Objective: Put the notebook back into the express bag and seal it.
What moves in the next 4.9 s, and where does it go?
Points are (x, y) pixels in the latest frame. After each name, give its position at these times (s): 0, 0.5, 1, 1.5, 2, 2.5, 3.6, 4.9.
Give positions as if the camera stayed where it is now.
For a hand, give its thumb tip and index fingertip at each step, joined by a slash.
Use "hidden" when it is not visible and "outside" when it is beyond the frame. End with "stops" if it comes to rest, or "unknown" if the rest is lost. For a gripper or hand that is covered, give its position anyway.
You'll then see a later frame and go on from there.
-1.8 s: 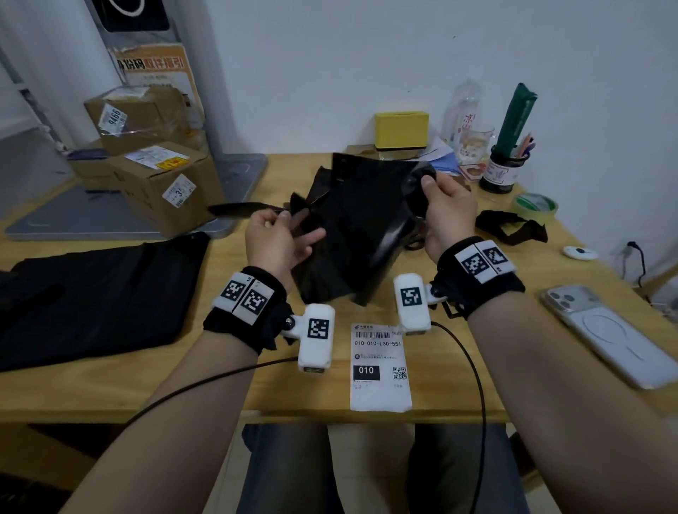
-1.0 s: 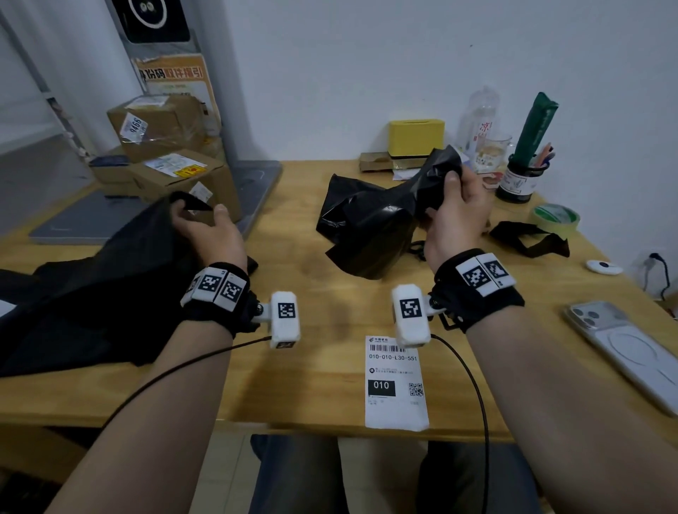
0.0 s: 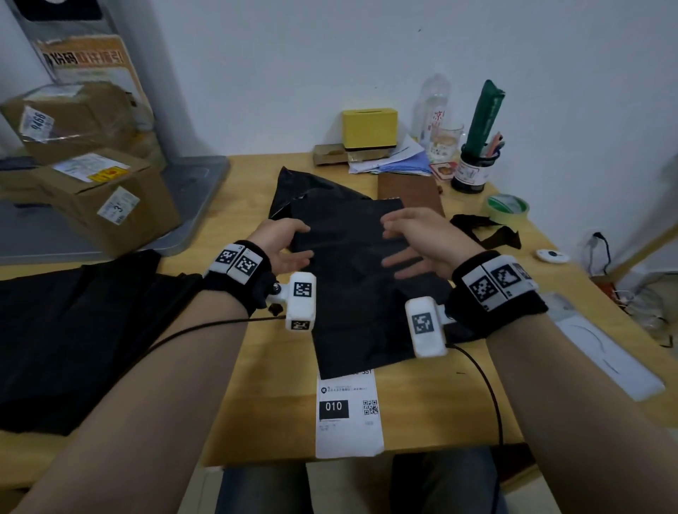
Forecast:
dark gray self-seal express bag: (360, 281) (347, 216) (355, 161) (319, 220) (313, 220) stops
left hand: (310, 231)/(300, 228) (309, 166)/(312, 158) (287, 196)/(300, 201) (279, 220)/(285, 224) (294, 250)/(301, 247) (268, 268)/(262, 255) (285, 264)/(275, 276) (286, 268)/(281, 271)
right hand: (386, 225)/(380, 225) (364, 203)/(361, 212) (411, 172)/(397, 175) (377, 199)/(365, 196) (343, 241)/(342, 255) (337, 243)/(339, 258) (332, 252)/(336, 252) (289, 267)/(283, 265)

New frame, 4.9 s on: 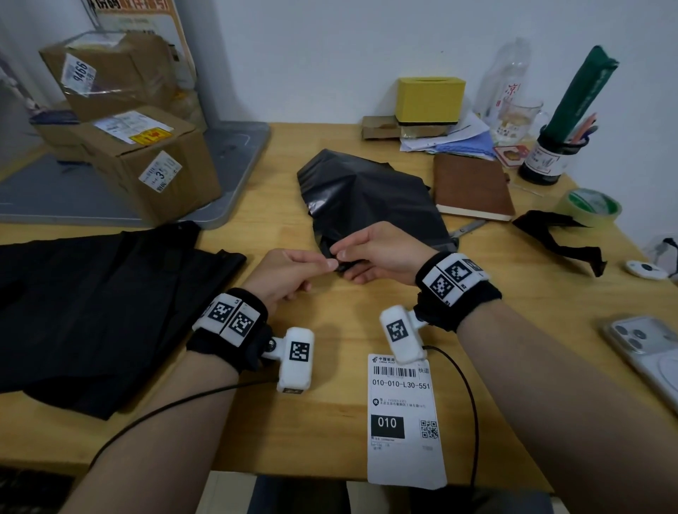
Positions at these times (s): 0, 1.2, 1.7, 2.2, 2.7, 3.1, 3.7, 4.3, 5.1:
dark gray self-seal express bag: (369, 207) (367, 207) (373, 207) (361, 209) (364, 213) (364, 213) (364, 213) (348, 221) (352, 225)
left hand: (337, 258)/(330, 259) (329, 259)/(333, 263) (337, 249)/(335, 260) (322, 253)/(318, 259) (310, 255)/(310, 259) (313, 256)/(313, 264) (319, 259)/(316, 265) (269, 243)/(272, 223) (266, 250)/(269, 252)
right hand: (339, 256)/(332, 253) (331, 252)/(332, 259) (346, 250)/(346, 256) (389, 219)/(381, 229) (383, 234)/(378, 237) (383, 237)/(377, 239) (367, 241)/(365, 243) (444, 200)/(435, 198) (355, 246)/(355, 269)

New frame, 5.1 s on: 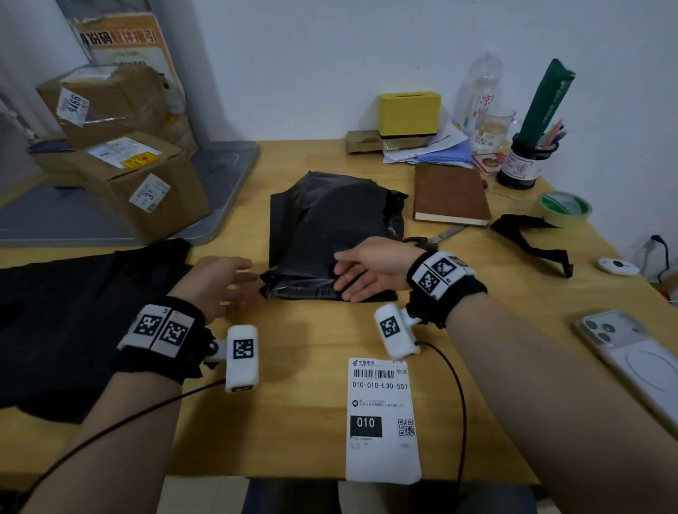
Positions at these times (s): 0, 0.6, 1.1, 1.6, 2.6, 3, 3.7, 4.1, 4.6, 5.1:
dark gray self-seal express bag: (331, 235) (329, 242) (328, 244) (326, 243) (349, 225) (349, 225) (349, 225) (333, 244) (336, 238) (333, 227)
brown leather notebook: (450, 194) (450, 194) (450, 194) (450, 194) (456, 185) (459, 180) (414, 184) (422, 201) (425, 213) (468, 263)
left hand: (251, 262)/(254, 264) (292, 278)/(287, 274) (277, 278)/(276, 264) (258, 277)/(262, 259) (437, 198)/(425, 197) (434, 191)/(441, 190) (369, 216)/(367, 217) (338, 308)/(341, 276) (346, 270)/(332, 266) (365, 260)/(338, 259)
right hand: (335, 255)/(336, 276) (356, 261)/(360, 280) (362, 262)/(362, 281) (364, 263)/(363, 281) (466, 198)/(471, 196) (476, 199)/(482, 201) (457, 196)/(448, 203) (459, 219)/(445, 230) (463, 224)/(452, 232) (540, 246)/(534, 259)

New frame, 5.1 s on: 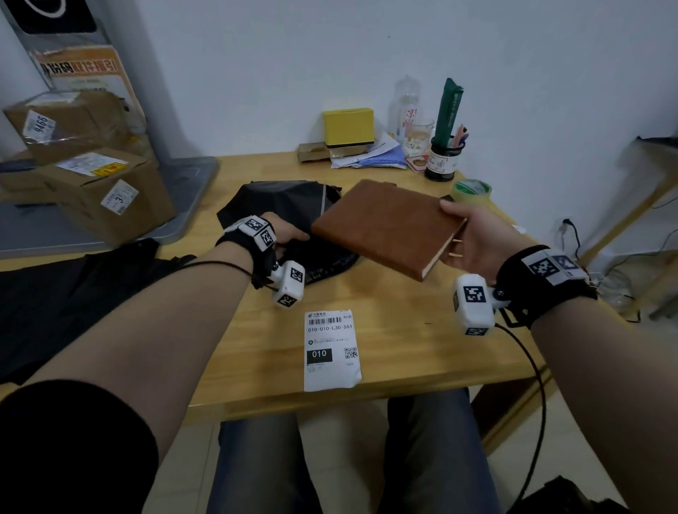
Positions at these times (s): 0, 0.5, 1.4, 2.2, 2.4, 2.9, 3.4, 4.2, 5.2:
dark gray self-seal express bag: (286, 214) (295, 214) (298, 212) (291, 207) (301, 203) (300, 192) (297, 212) (294, 214) (283, 219)
brown leather notebook: (390, 227) (383, 268) (355, 244) (328, 248) (323, 238) (308, 226) (319, 233) (318, 237) (301, 247)
left hand: (315, 239)/(293, 242) (316, 231)/(300, 234) (316, 215)/(313, 215) (328, 213)/(328, 212) (314, 212)/(316, 212) (317, 208)/(318, 205) (271, 236)/(258, 248) (281, 239)/(280, 252) (253, 262)/(253, 270)
right hand: (436, 206)/(435, 218) (424, 234)/(417, 246) (400, 231)/(403, 241) (351, 223)/(359, 231) (349, 215)/(361, 224) (333, 206)/(341, 217) (349, 225)/(348, 223) (341, 219)/(346, 226) (339, 234)/(343, 235)

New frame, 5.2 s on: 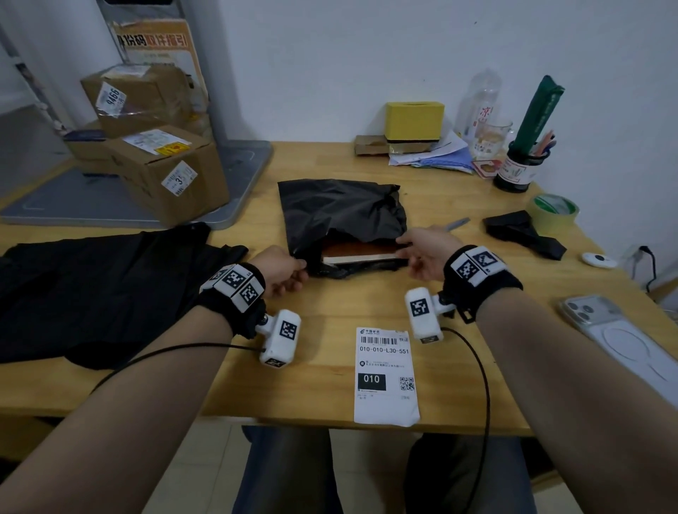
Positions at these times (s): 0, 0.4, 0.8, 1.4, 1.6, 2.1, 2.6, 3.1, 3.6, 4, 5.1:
dark gray self-seal express bag: (342, 220) (343, 220) (342, 223) (347, 207) (350, 167) (361, 116) (371, 155) (364, 236) (352, 233) (354, 234) (364, 246)
brown leather notebook: (358, 252) (357, 253) (357, 253) (350, 208) hidden hidden hidden hidden hidden hidden hidden
left hand: (304, 262)/(304, 272) (303, 264)/(305, 275) (295, 267)/(297, 281) (298, 207)/(308, 212) (293, 149)/(303, 149) (304, 57)/(309, 58) (314, 144)/(320, 145) (308, 269)/(315, 275) (317, 272)/(312, 286) (318, 282)/(315, 290) (311, 285)/(308, 295)
right hand: (400, 243)/(403, 244) (402, 255)/(410, 258) (406, 258)/(420, 264) (396, 195)/(395, 205) (410, 129)/(407, 142) (442, 47)/(440, 56) (445, 130)/(441, 135) (444, 243)/(457, 243) (350, 261)/(353, 278) (333, 291)/(332, 291) (474, 215)/(483, 223)

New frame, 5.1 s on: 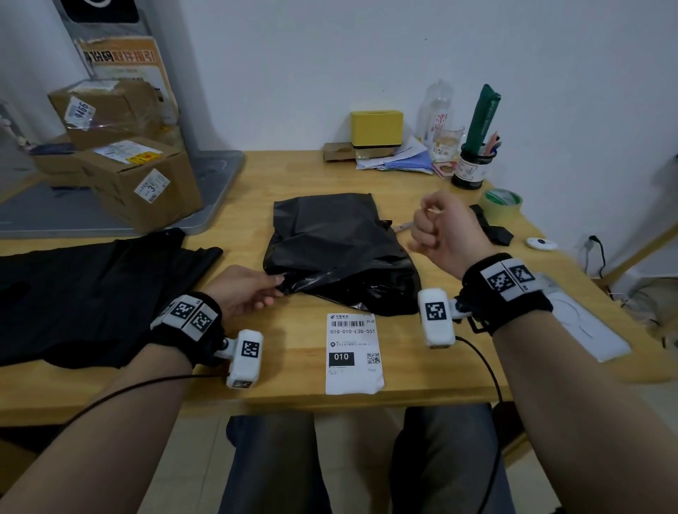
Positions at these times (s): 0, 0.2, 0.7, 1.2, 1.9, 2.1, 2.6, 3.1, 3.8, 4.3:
dark gray self-seal express bag: (331, 240) (335, 242) (337, 241) (333, 239) (328, 239) (328, 238) (327, 238) (322, 240) (318, 232) (318, 238)
left hand: (283, 278)/(281, 288) (284, 279)/(280, 286) (278, 269)/(282, 262) (275, 264)/(276, 245) (258, 261)/(277, 272) (261, 295)/(276, 277) (272, 273)/(266, 288) (269, 280)/(249, 289) (322, 257)/(326, 270) (292, 260)/(298, 268)
right hand: (423, 205)/(430, 210) (444, 218)/(445, 225) (459, 253)/(435, 250) (412, 280)/(386, 266) (396, 272)/(409, 284) (400, 269)/(415, 275) (400, 270)/(416, 273) (394, 270)/(409, 266) (322, 258)/(330, 270) (342, 266)/(348, 277)

